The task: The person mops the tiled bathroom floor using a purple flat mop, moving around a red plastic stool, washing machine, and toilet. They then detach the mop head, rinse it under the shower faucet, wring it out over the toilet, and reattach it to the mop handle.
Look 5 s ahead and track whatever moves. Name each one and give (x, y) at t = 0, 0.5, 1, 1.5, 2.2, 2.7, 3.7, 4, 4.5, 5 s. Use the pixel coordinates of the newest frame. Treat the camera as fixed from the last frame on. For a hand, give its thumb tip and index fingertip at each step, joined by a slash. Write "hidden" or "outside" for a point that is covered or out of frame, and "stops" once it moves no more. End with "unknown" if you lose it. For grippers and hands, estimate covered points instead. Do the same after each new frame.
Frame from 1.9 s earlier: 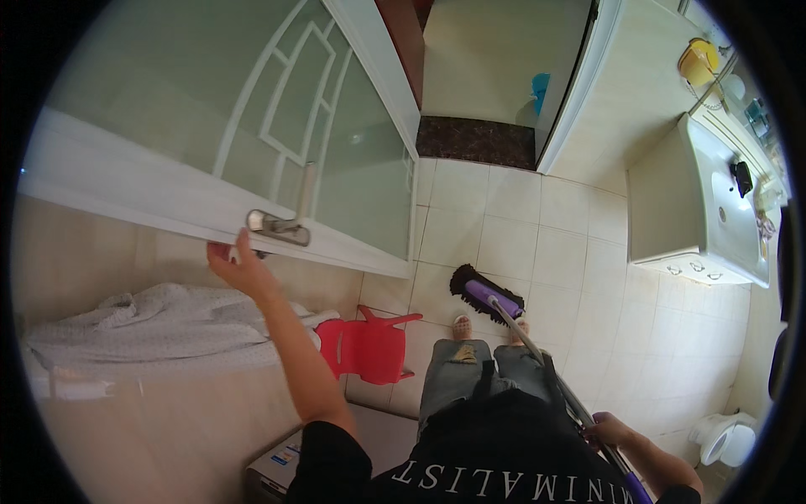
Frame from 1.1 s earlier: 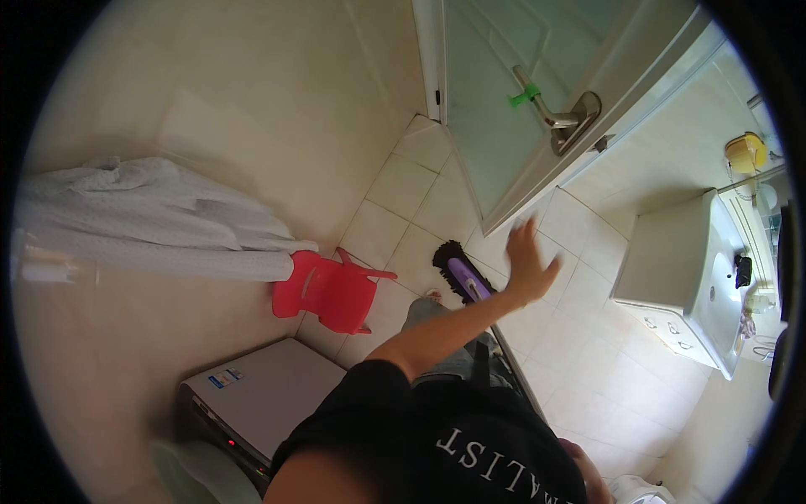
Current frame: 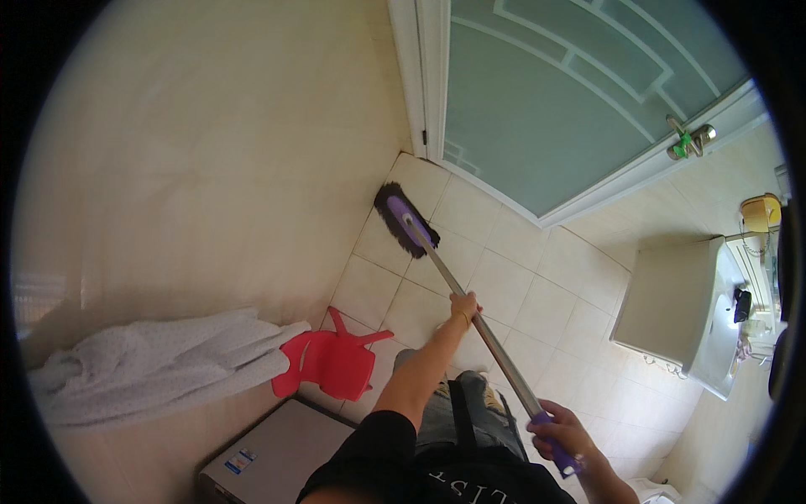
purple flat mop: (451, 280) (490, 269) (574, 347) (560, 405) (429, 289) (501, 368) (546, 383) (476, 364) (409, 344) (394, 354)
left hand: (473, 294)/(458, 294) (500, 294)/(485, 290) (561, 382)/(551, 358) (548, 435)/(537, 427) (426, 305)/(423, 308) (485, 389)/(479, 386) (553, 405)/(539, 397) (500, 368)/(494, 373) (450, 350)/(446, 364) (435, 354)/(437, 364)
right hand: (535, 433)/(531, 410) (535, 430)/(531, 407) (551, 490)/(546, 486) outside (474, 429)/(463, 424) outside outside (530, 501)/(525, 490) (506, 490)/(496, 479) (493, 471)/(486, 468)

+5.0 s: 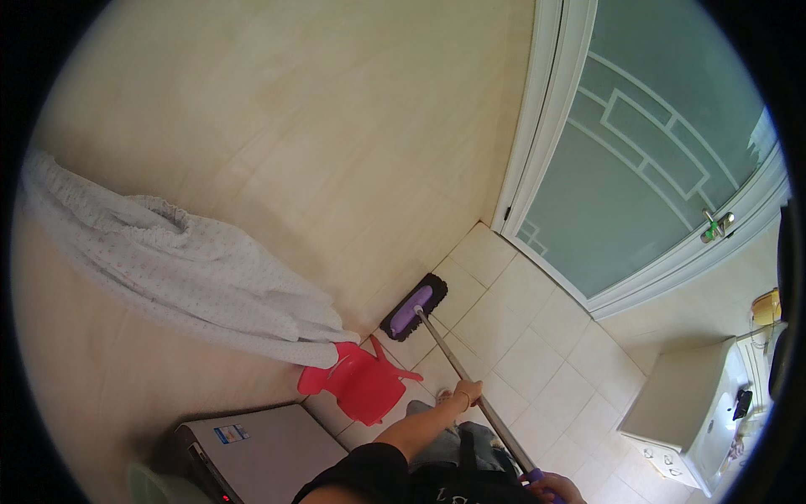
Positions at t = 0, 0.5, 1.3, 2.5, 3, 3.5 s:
purple flat mop: (456, 364) (522, 345) (564, 389) (615, 419) (606, 450) (608, 469)
small red plastic chair: (359, 382) (359, 382) (371, 356) (485, 338) (594, 335) (630, 361)
left hand: (481, 381)/(479, 391) (550, 380)/(539, 400) (328, 352)/(318, 339) (450, 337)/(451, 330) (580, 329)/(580, 326) (638, 342)/(636, 342)
right hand: (534, 482)/(527, 479) (580, 493)/(568, 488) (614, 488)/(610, 491) (606, 457)/(605, 462) (580, 487)/(576, 493) outside

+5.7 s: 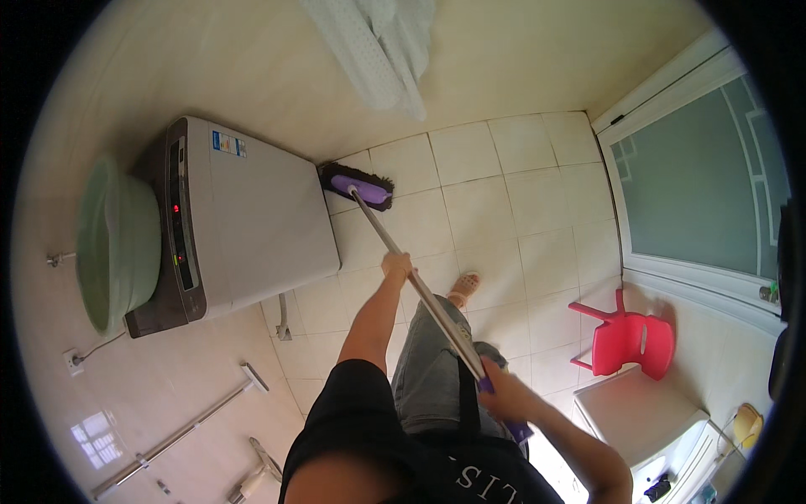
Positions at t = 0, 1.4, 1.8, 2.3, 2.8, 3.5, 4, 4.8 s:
purple flat mop: (388, 242) (493, 367) (514, 455) outside (411, 439) (384, 472) (339, 471) outside
left hand: (410, 259)/(406, 261) (478, 354)/(475, 361) (497, 458)/(491, 451) outside (437, 436)/(431, 435) (423, 466)/(423, 467) (371, 456)/(370, 454) (412, 499)/(414, 501)
right hand: (483, 399)/(485, 368) outside/(477, 492) outside outside outside outside outside outside

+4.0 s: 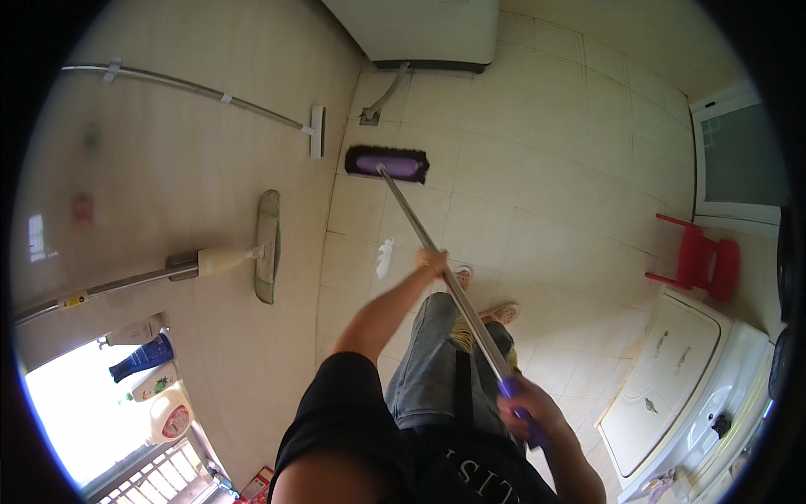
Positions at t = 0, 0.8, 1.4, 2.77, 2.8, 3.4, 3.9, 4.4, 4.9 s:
purple flat mop: (423, 236) (421, 376) (441, 385) (474, 495) (475, 494) (495, 388) (530, 412) (463, 501) (519, 479)
left hand: (447, 261)/(443, 262) (452, 373)/(453, 378) (457, 381)/(457, 385) (461, 503)/(457, 502) (463, 500)/(459, 500) (486, 345)/(483, 353) (506, 393)/(501, 391) (425, 497)/(421, 497) (497, 473)/(492, 476)
right hand: (506, 407)/(498, 378) outside/(520, 486) outside outside outside outside/(484, 501) outside outside outside

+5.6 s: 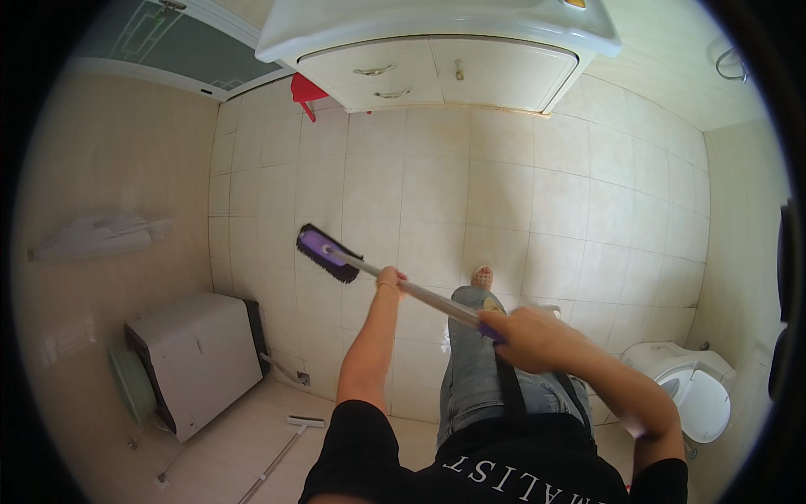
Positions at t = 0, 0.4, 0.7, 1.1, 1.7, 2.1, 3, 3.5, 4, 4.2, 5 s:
purple flat mop: (374, 271) (490, 197) (567, 243) (633, 329) (600, 272) (583, 198) (670, 259) (648, 162) (656, 121) (665, 135) (697, 230)
left hand: (396, 270)/(396, 274) (504, 218)/(507, 223) (571, 277)/(565, 279) (615, 365)/(607, 362) (578, 286)/(575, 289) (557, 226)/(561, 229) (649, 312)/(647, 314) (619, 182)/(622, 191) (628, 154)/(633, 158) (643, 174)/(647, 178) (674, 278)/(674, 281)
right hand: (507, 344)/(491, 324) (588, 375)/(595, 332) (608, 442)/(623, 409) (634, 485)/(616, 485) (643, 457)/(654, 422) (658, 370)/(662, 336) (697, 455)/(705, 416) (726, 310)/(724, 274) (741, 245)/(736, 219) (742, 270)/(739, 246) (767, 363)/(754, 356)

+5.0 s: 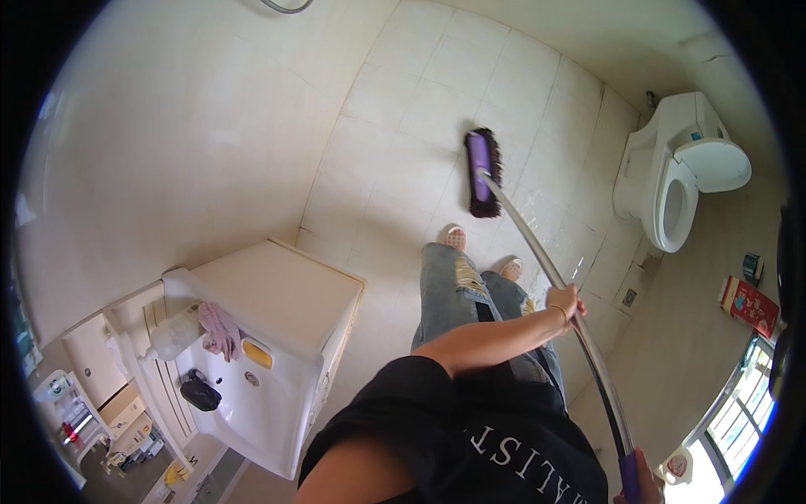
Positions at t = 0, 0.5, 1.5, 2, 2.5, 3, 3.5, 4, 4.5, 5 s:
purple flat mop: (545, 261) (514, 288) (504, 385) (455, 396) (437, 372) (453, 352) (542, 375) (572, 357) (452, 244) (464, 161)
left hand: (573, 285)/(574, 296) (527, 289)/(530, 298) (522, 387)/(518, 398) (438, 384)/(439, 390) (393, 343)/(395, 347) (439, 334)/(441, 336) (548, 390)/(540, 392) (576, 367)/(574, 371) (445, 236)/(450, 242) (459, 188)/(462, 195)
right hand: (622, 496)/(638, 455) (608, 448)/(615, 413) (610, 459)/(608, 444) (536, 434)/(534, 422) (510, 402)/(506, 393) (522, 427)/(524, 414) outside/(558, 493) (582, 503)/(597, 488) (569, 368)/(569, 345) (568, 345)/(571, 312)

